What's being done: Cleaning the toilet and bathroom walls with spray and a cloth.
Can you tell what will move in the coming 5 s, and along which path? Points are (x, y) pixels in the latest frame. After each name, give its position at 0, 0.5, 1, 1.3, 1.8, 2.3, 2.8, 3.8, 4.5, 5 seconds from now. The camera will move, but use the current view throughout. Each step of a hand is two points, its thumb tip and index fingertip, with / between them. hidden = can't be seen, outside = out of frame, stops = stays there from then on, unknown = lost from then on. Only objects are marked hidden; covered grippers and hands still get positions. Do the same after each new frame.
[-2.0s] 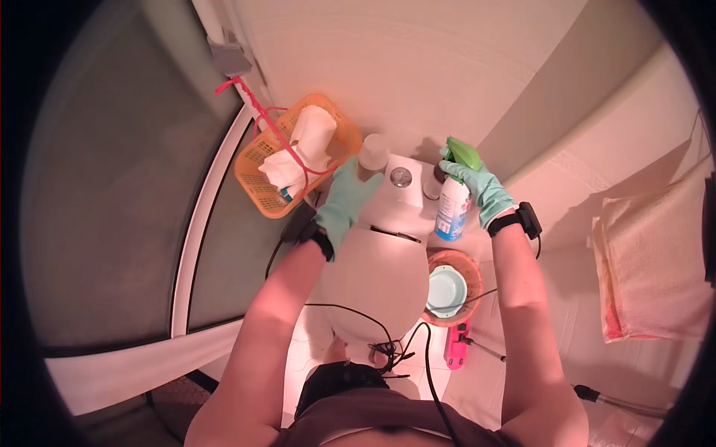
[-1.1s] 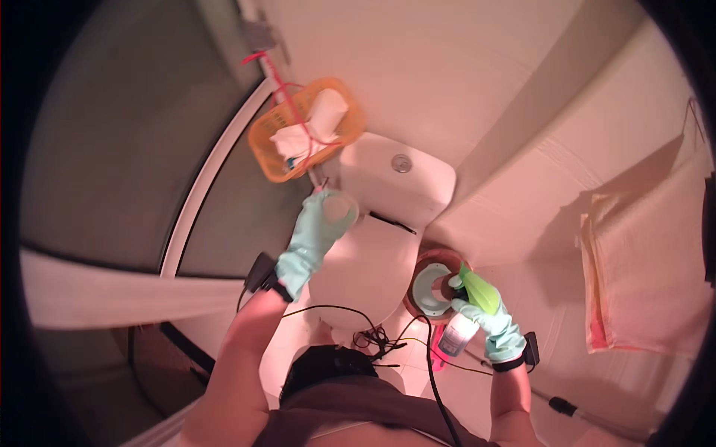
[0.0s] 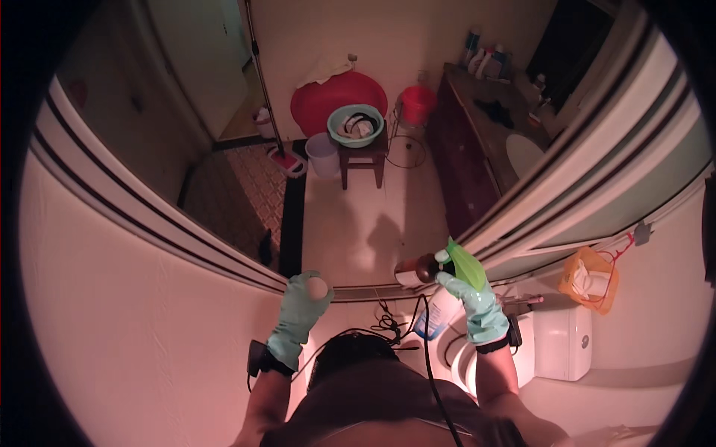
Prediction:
clear bottle with white cap: (318, 289) (292, 206) (315, 126) (365, 69) (449, 47) (478, 59) stops
brown pump bottle: (418, 270) (446, 191) (462, 136) (467, 112) (476, 72) (488, 75) (497, 77) stops
spray bottle with green trigger: (446, 298) (406, 152) (438, 86) (462, 53) (486, 35) (498, 52) (495, 39) hidden hidden hidden
yellow string: hidden hidden hidden hidden hidden hidden hidden (439, 130) (389, 248) (393, 233)
left hand: (330, 294)/(316, 277) (304, 199)/(293, 195) (326, 121)/(316, 118) (374, 70)/(370, 65) (455, 45)/(453, 42) (483, 59)/(482, 55) (478, 52)/(474, 45) (379, 130)/(380, 132) (367, 154)/(365, 155) (376, 153)/(376, 153)
right hand: (443, 279)/(445, 257) (396, 143)/(404, 129) (442, 96)/(449, 91) (471, 75)/(477, 74) (485, 46)/(488, 46) (493, 53)/(496, 53) (502, 52)/(509, 52) (496, 107)/(513, 118) (373, 230)/(377, 233) (379, 224)/(381, 224)

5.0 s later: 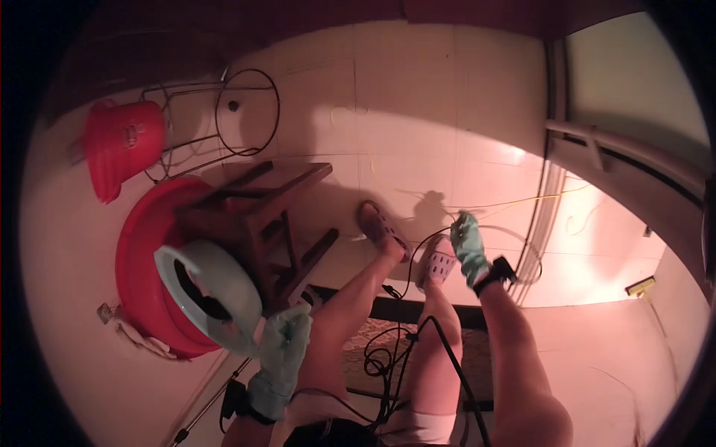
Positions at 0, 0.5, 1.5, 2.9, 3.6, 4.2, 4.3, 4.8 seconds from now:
yellow string: (492, 206) hidden outside outside outside hidden hidden hidden

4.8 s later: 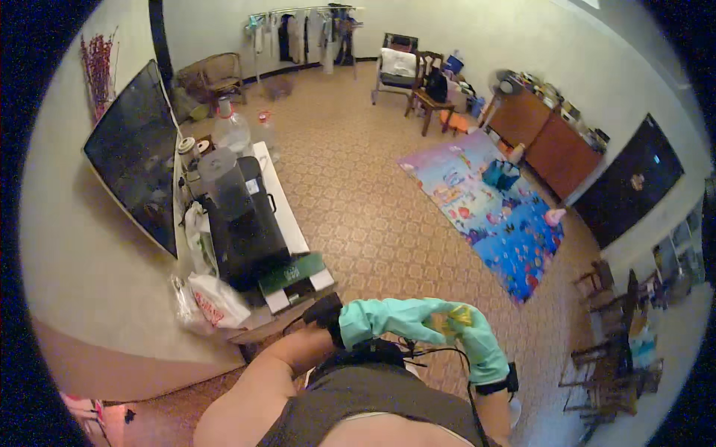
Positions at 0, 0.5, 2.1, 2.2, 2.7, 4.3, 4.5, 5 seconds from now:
yellow string: (454, 320) (453, 125) (345, 33) (338, 33) (290, 27) (193, 59) (185, 69) (181, 78)
left hand: (444, 341)/(462, 314) (387, 140)/(383, 141) (296, 46)/(293, 47) (291, 43)/(288, 44) (269, 45)/(268, 48) (208, 60)/(208, 62) (210, 61)/(210, 63) (221, 51)/(223, 53)
right hand: (452, 322)/(447, 309) (456, 123)/(451, 122) (344, 32)/(344, 33) (338, 32)/(338, 33) (292, 25)/(290, 26) (194, 58)/(193, 60) (186, 67)/(186, 70) (181, 77)/(181, 79)

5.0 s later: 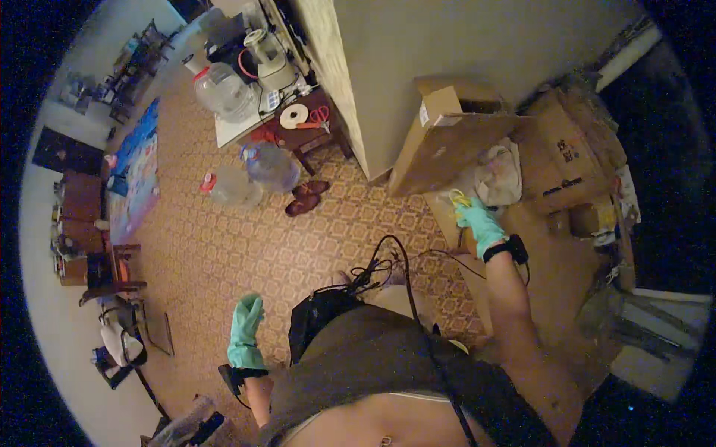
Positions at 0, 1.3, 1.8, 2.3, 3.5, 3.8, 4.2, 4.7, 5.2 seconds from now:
yellow string: (458, 199) (516, 295) (517, 154) hidden hidden hidden hidden hidden hidden
left hand: (262, 303)/(261, 299) (347, 225)/(343, 222) (309, 261)/(306, 258) (260, 303)/(260, 303) (182, 317)/(184, 317) (154, 284)/(157, 286) (120, 228)/(121, 231) (124, 173)/(125, 175) (128, 120)/(129, 122)
right hand: (461, 208)/(460, 203) (516, 285)/(513, 286) (520, 179)/(519, 176) (456, 252)/(452, 251) (100, 177)/(102, 174) (84, 160)/(84, 157) (91, 129)/(93, 126) (106, 85)/(108, 82) (125, 48)/(127, 46)

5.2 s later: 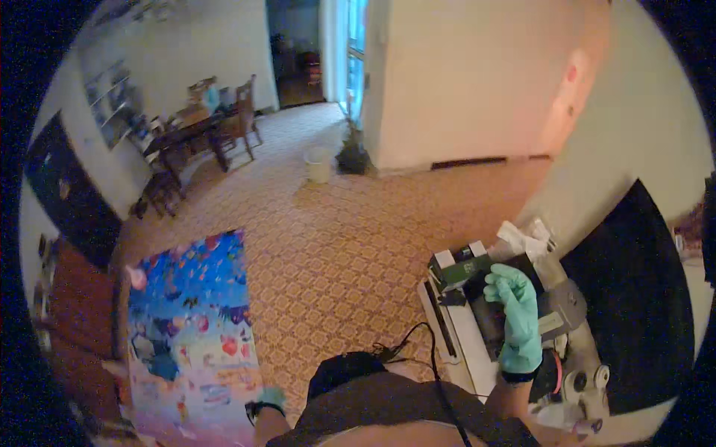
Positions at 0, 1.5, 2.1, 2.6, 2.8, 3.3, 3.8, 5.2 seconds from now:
left hand: (283, 397)/(280, 395) (436, 117)/(435, 118) (487, 110)/(485, 110) (531, 118)/(529, 118) (537, 116)/(535, 117) (583, 124)/(583, 125) (611, 138)/(611, 138) (658, 190)/(657, 191)
right hand: (502, 280)/(499, 268) (528, 100)/(530, 103) (560, 103)/(560, 105) (589, 113)/(589, 115) (597, 110)/(597, 112) (615, 122)/(614, 125) (633, 138)/(633, 140) (651, 177)/(650, 181)

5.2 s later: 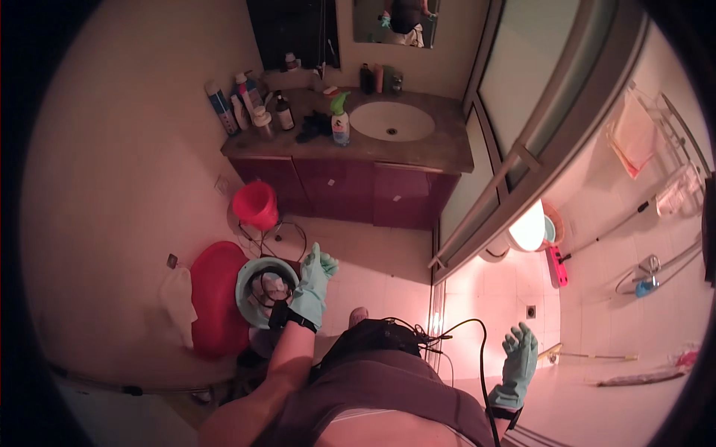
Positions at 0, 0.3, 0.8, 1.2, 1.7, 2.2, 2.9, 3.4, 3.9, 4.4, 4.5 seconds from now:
blue and gray cloth: (314, 126) (314, 126) (314, 126) (314, 126) (317, 122) (308, 124) (385, 107) (460, 132) (556, 250) (615, 273) (618, 267)
left hand: (312, 244)/(322, 254) (296, 204)/(304, 211) (304, 131)/(306, 134) (324, 111)/(325, 119) (319, 106)/(317, 109) (289, 98)/(292, 98) (377, 95)/(387, 94) (417, 107)/(426, 110) (485, 154)/(489, 157) (554, 239)/(550, 238) (564, 237)/(560, 235)
right hand: (531, 334)/(524, 327) (509, 278)/(503, 274) (498, 223)/(494, 222) (470, 176)/(468, 182) (423, 139)/(426, 149) (387, 109)/(390, 116) (377, 95)/(378, 92) (436, 110)/(449, 95) (556, 218)/(562, 220) (622, 250)/(624, 254) (618, 250)/(624, 249)

